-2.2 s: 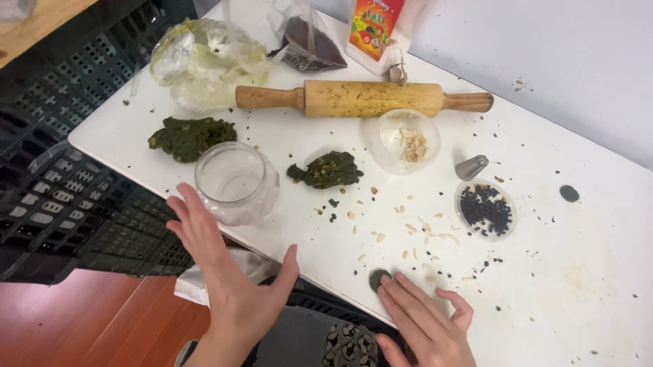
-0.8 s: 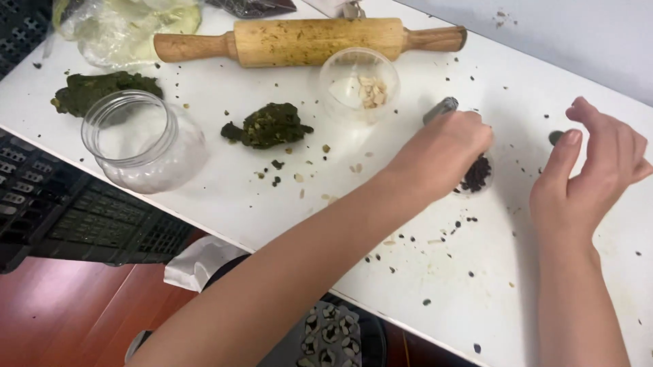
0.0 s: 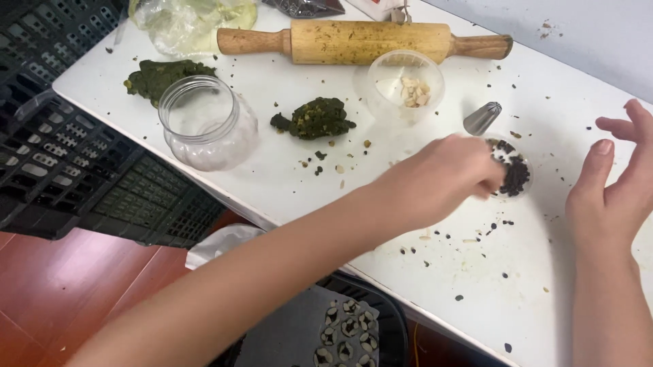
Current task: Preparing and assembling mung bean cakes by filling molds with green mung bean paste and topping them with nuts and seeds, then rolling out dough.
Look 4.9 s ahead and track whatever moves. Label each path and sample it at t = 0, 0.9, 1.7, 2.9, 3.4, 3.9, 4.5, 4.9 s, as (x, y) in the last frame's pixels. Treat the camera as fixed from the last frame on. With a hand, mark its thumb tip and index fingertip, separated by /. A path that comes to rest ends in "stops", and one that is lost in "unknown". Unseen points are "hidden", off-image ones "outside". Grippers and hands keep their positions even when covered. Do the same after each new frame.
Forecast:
left hand: (491, 187)/(486, 196) (364, 238)/(386, 233) (363, 235)/(385, 230) (365, 227)/(389, 226) (522, 169)/(522, 163) (396, 143)/(408, 145) (379, 202)/(379, 195) (381, 229)/(382, 228)
right hand: (603, 138)/(634, 109) (607, 148)/(595, 135) (611, 152)/(597, 141) (612, 150)/(607, 125) (606, 140)/(608, 118) (593, 145)/(603, 118) (609, 159)/(611, 132) (588, 143)/(589, 121)

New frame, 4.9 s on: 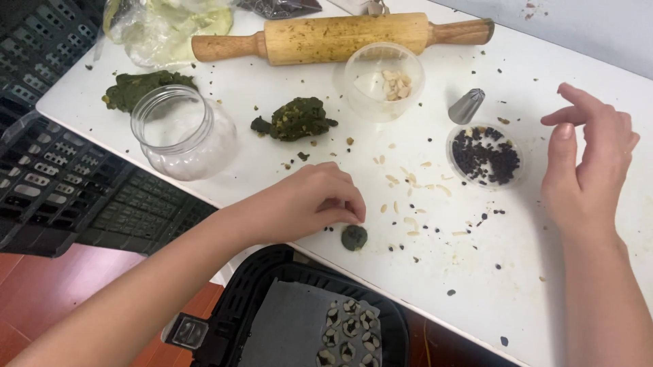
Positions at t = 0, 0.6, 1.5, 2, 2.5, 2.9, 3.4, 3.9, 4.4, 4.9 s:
left hand: (354, 225)/(356, 223) (356, 228)/(362, 228) (380, 169)/(385, 155) (385, 165)/(379, 161) (348, 224)/(338, 229) (349, 224)/(339, 229) (351, 230)/(336, 237) (354, 223)/(339, 230) (417, 230)/(421, 216) (393, 204)/(384, 204)
right hand: (556, 123)/(559, 100) (557, 123)/(557, 107) (558, 130)/(556, 112) (561, 125)/(564, 101) (553, 130)/(558, 98) (541, 136)/(562, 102) (524, 144)/(545, 100) (524, 146)/(541, 105) (527, 145)/(540, 108) (525, 148)/(541, 113)

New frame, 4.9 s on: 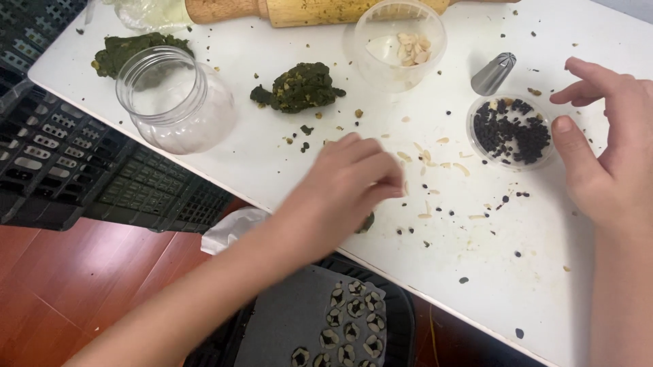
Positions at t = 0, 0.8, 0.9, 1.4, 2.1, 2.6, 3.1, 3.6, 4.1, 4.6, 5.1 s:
left hand: (402, 186)/(392, 187) (328, 233)/(339, 220) (329, 233)/(340, 220) (330, 235)/(349, 218) (430, 154)/(423, 157) (403, 156)/(396, 151) (372, 186)/(373, 179) (332, 250)/(344, 231) (336, 245)/(346, 230) (334, 246)/(345, 234) (337, 254)/(352, 229)
right hand: (555, 124)/(578, 84) (564, 127)/(584, 94) (564, 128)/(584, 95) (561, 115)/(590, 68) (548, 126)/(560, 101) (551, 123)/(562, 100) (551, 119)/(564, 92) (556, 133)/(565, 106) (553, 125)/(566, 103) (557, 119)/(554, 96) (554, 124)/(559, 107)

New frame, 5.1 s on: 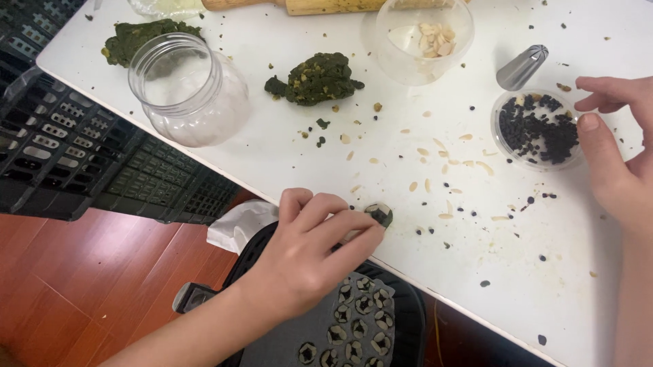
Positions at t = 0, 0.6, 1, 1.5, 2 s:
left hand: (355, 254)/(373, 228) (385, 236)/(382, 238) (388, 234)/(384, 237) (381, 215)/(377, 191) (376, 240)/(401, 211)
right hand: (583, 118)/(589, 100) (582, 112)/(590, 99) (578, 123)/(586, 104) (580, 123)/(589, 101) (579, 113)/(569, 98)

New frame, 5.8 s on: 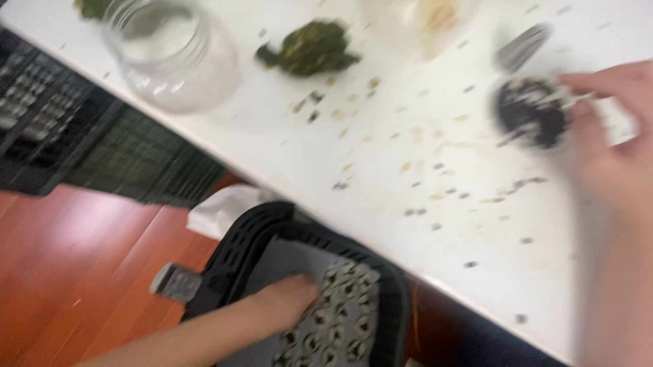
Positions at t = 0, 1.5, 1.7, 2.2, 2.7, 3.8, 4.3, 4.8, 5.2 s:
dark green dough disc: hidden outside outside (364, 175) (337, 182) hidden (365, 184) (372, 185) (377, 180)
clear plastic jar: (171, 53) (171, 53) (171, 53) (171, 53) (171, 53) (202, 88) (179, 60) (194, 51) (194, 51)
left hand: (304, 306)/(310, 302) (269, 280)/(282, 265) (258, 279)/(269, 263) (252, 288)/(272, 265) (209, 128)/(61, 24) (233, 145)/(116, 43) (230, 108)/(95, 21) (232, 123)/(48, 24) (356, 153)/(398, 106)
right hand: (586, 111)/(574, 94) outside outside (378, 193)/(376, 176) (356, 198)/(347, 178) (183, 167)/(210, 117) (358, 247)/(366, 189) (350, 264)/(371, 186) (645, 119)/outside

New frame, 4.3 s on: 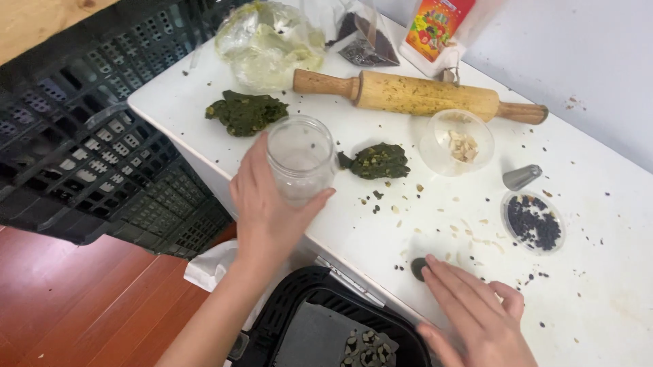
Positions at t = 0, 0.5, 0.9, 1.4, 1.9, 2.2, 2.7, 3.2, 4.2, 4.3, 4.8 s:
left hand: (330, 198)/(263, 133) (334, 212)/(250, 141) (440, 254)/(479, 231) (535, 229)/(542, 228) (540, 213)/(549, 215) (523, 230)/(519, 229) (446, 269)/(455, 267) (445, 271)/(458, 269) (438, 264)/(453, 262) (436, 242)/(447, 242) (564, 237)/(561, 237)
right hand: (420, 323)/(428, 276) (411, 338)/(432, 274) (625, 262)/(646, 219) outside outside outside outside outside/(643, 217) outside/(645, 219) outside/(646, 220) outside/(648, 218)

